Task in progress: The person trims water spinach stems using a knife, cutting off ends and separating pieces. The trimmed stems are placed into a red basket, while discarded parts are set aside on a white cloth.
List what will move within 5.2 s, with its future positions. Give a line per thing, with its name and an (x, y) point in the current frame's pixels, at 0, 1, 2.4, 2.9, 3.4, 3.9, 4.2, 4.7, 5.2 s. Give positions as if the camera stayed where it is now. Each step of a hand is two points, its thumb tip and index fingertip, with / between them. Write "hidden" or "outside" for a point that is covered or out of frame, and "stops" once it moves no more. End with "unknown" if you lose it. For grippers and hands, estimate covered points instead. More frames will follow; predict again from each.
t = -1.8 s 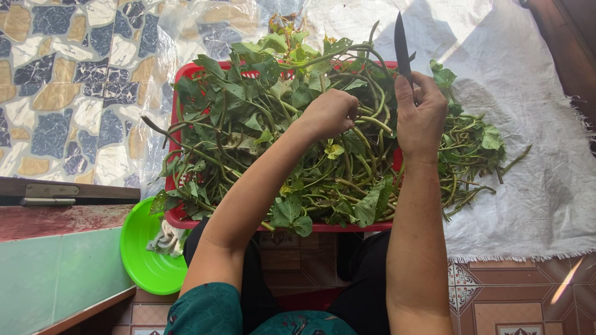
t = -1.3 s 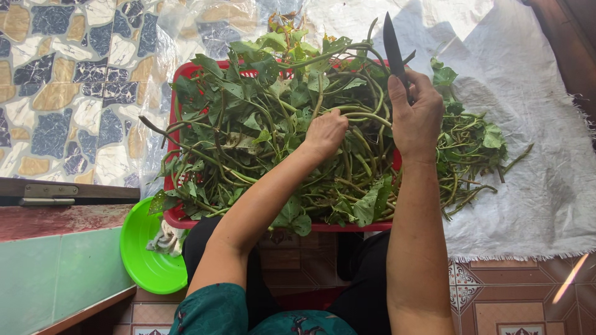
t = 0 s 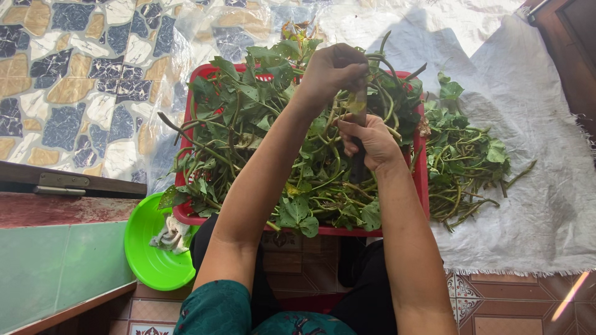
black-handled knife: (359, 121) (420, 105) (466, 110) (430, 94) (433, 84) (426, 96) (379, 103) (390, 95) (444, 88)
small yellow leaf: (357, 105) (391, 96) hidden hidden hidden hidden hidden hidden hidden
long thick branching spinach stem: (372, 58) (372, 58) (360, 67) (354, 33) (370, 102) (350, 83) (342, 92) (349, 113) (389, 132)
left hand: (363, 67)/(364, 62) (367, 90)/(377, 79) (348, 77)/(344, 69) (319, 46)/(327, 38) (262, 70)/(255, 39) (345, 87)/(351, 69) (325, 93)/(334, 80) (338, 131)/(339, 122) (335, 131)/(337, 128)
right hand: (342, 123)/(342, 124) (400, 115)/(393, 128) (477, 103)/(470, 93) (411, 102)/(409, 91) (411, 92)/(416, 88) (396, 104)/(396, 89) (361, 123)/(361, 109) (382, 101)/(385, 95) (432, 95)/(437, 86)

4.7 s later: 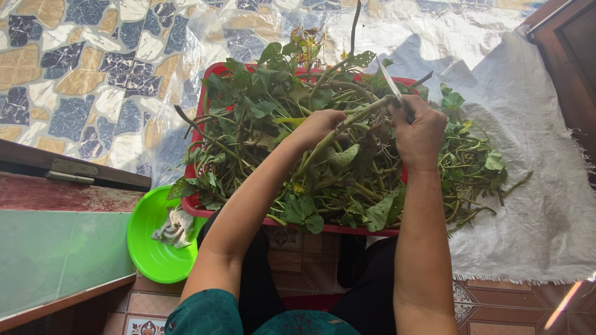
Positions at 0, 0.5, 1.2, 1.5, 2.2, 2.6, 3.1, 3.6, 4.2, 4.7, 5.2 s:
black-handled knife: (399, 98) (452, 93) (440, 106) (350, 111) (366, 108) (375, 102) (372, 96) (388, 101) (365, 94) (376, 102) (381, 112)
long thick branching spinach stem: (359, 114) (397, 132) (394, 122) (345, 127) (304, 140) (297, 157) (295, 146) (289, 152) (282, 144) (333, 164) (333, 164)
left hand: (345, 132)/(345, 124) (340, 132)/(343, 129) (390, 46)/(378, 36) (351, 7)/(359, 17) (378, 134)/(364, 124) (378, 114)/(382, 116) (372, 116)/(363, 117) (370, 114)/(373, 123) (361, 118)/(359, 124) (351, 111)/(351, 83) (364, 112)/(368, 105)
right hand: (391, 103)/(394, 98) (440, 99)/(446, 90) (404, 116)/(404, 103) (345, 125)/(345, 113) (376, 115)/(379, 93) (383, 106)/(374, 97) (374, 108)/(371, 98) (394, 100)/(383, 100) (369, 101)/(371, 86) (382, 108)/(367, 98) (398, 98)/(370, 108)

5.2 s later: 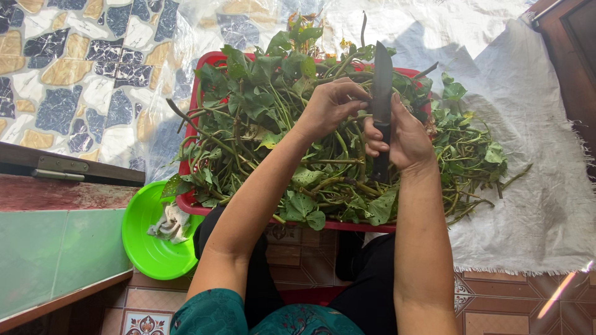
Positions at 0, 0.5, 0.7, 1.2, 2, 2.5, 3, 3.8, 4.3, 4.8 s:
black-handled knife: (382, 107) (423, 95) (422, 95) (400, 128) (438, 86) (436, 81) (448, 74) (453, 71) (388, 91) (406, 92)
leafy spinach stem with brown end: hidden hidden hidden hidden (406, 67) (410, 80) (398, 83) (416, 111) (383, 104) (391, 84)
left hand: (364, 107)/(368, 100) (353, 44)/outside (349, 88)/(348, 84) (328, 145)/(330, 142) (369, 86)/(376, 90) (370, 91)/(373, 85) (340, 88)/(336, 82) (395, 122)/(392, 118) (393, 101)/(396, 97) (369, 94)/(381, 96)
right hand: (399, 93)/(370, 103) (438, 88)/(407, 91) (435, 86)/(415, 90) (400, 98)/(388, 96) (447, 93)/(447, 55) (439, 93)/(446, 84) (447, 83)/(461, 80) (449, 79)/(464, 86) (397, 101)/(417, 88) (416, 99)/(432, 72)

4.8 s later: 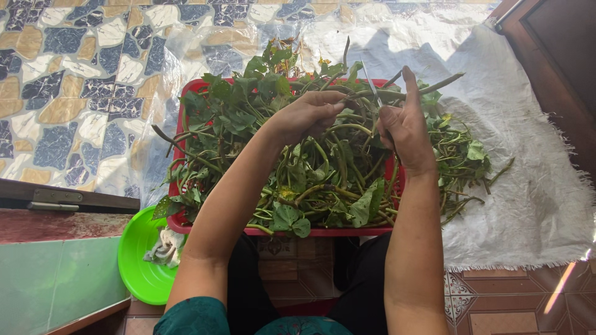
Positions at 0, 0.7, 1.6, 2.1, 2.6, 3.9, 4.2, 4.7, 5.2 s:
black-handled knife: (377, 100) (425, 81) (390, 135) (369, 88) (467, 80) (346, 110) (346, 111) (360, 103) (350, 100)
leafy spinach stem with brown end: (363, 94) (394, 111) (350, 98) (359, 103) (338, 96) (335, 115) (334, 117) (333, 115) (346, 114)
left hand: (343, 105)/(355, 106) (382, 126)/(374, 128) (336, 106)/(337, 103) (355, 106)/(354, 102) (346, 103)/(351, 90) (326, 113)/(325, 111) (330, 110)/(326, 104) (322, 119)/(320, 116) (348, 123)/(346, 116)
right hand: (385, 106)/(400, 80) (423, 93)/(434, 99) (382, 108)/(384, 104) (370, 100)/(390, 100) (455, 98)/(474, 92) (353, 123)/(359, 107) (355, 118)/(360, 114) (363, 107)/(368, 106) (362, 104)/(378, 98)

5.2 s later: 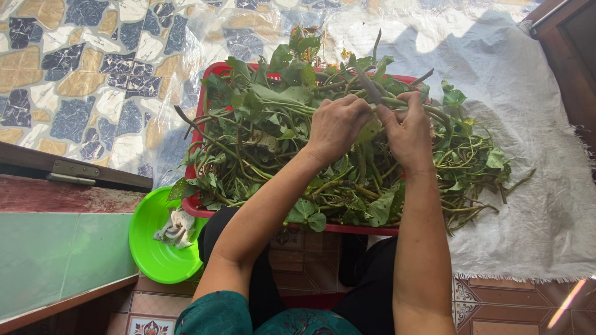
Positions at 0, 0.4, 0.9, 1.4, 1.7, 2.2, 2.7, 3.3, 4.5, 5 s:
black-handled knife: (374, 95) (424, 137) (382, 140) (371, 98) (380, 97) (378, 102) (358, 98) (358, 95) (358, 102) (380, 85)
leafy spinach stem with brown end: (368, 109) (379, 123) (337, 151) hidden hidden hidden hidden hidden hidden hidden
curved green spinach stem: hidden hidden hidden hidden hidden (339, 100) (363, 107) (374, 104) (361, 108) (365, 120)
left hand: (371, 119)/(369, 112) (381, 132)/(382, 120) (340, 127)/(347, 124) (316, 184)/(323, 170) (323, 179)/(325, 166) (327, 116)/(332, 111) (353, 119)/(356, 107) (363, 130)/(361, 124) (357, 112)/(355, 102) (360, 126)/(352, 118)
right hand: (387, 100)/(404, 96) (423, 113)/(418, 98) (371, 114)/(370, 113) (372, 110)/(370, 113) (381, 108)/(378, 110) (378, 114)/(393, 86) (364, 117)/(364, 98) (366, 104)/(375, 104) (364, 117)/(369, 106) (378, 96)/(384, 99)

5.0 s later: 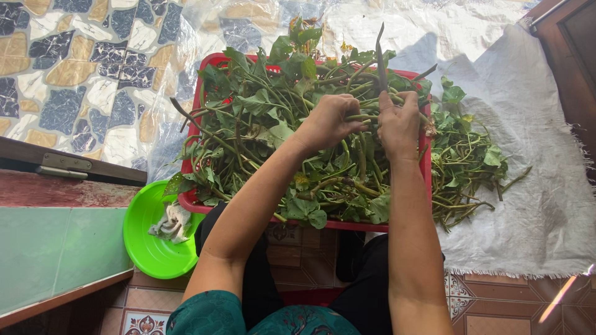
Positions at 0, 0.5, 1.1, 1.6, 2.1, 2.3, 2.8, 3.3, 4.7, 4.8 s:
black-handled knife: (383, 82) (405, 92) (363, 105) (407, 85) (354, 104) (359, 105) (500, 133) (462, 91) (510, 86) (516, 101)
curved green spinach stem: (368, 117) (373, 106) (402, 114) (448, 116) hidden hidden hidden hidden hidden hidden
spinach stem with dark tip: (363, 69) (363, 69) (363, 69) (363, 69) (363, 69) (363, 69) (363, 69) (365, 50) (521, 144) (528, 151)
left hand: (362, 123)/(354, 115) (357, 118)/(349, 91) (359, 112)/(357, 92) (370, 124)/(368, 112) (336, 56)/(342, 72) (329, 52)/(338, 69) (352, 86)/(338, 77) (348, 23)/(354, 19) (366, 126)/(366, 124) (360, 121)/(357, 119)
right hand: (381, 93)/(387, 96) (411, 94)/(404, 103) (372, 117)/(377, 111) (408, 95)/(418, 101) (351, 132)/(355, 103) (338, 130)/(337, 124) (513, 107)/(502, 113) (473, 90)/(457, 71) (495, 87)/(520, 87) (501, 93)/(544, 91)

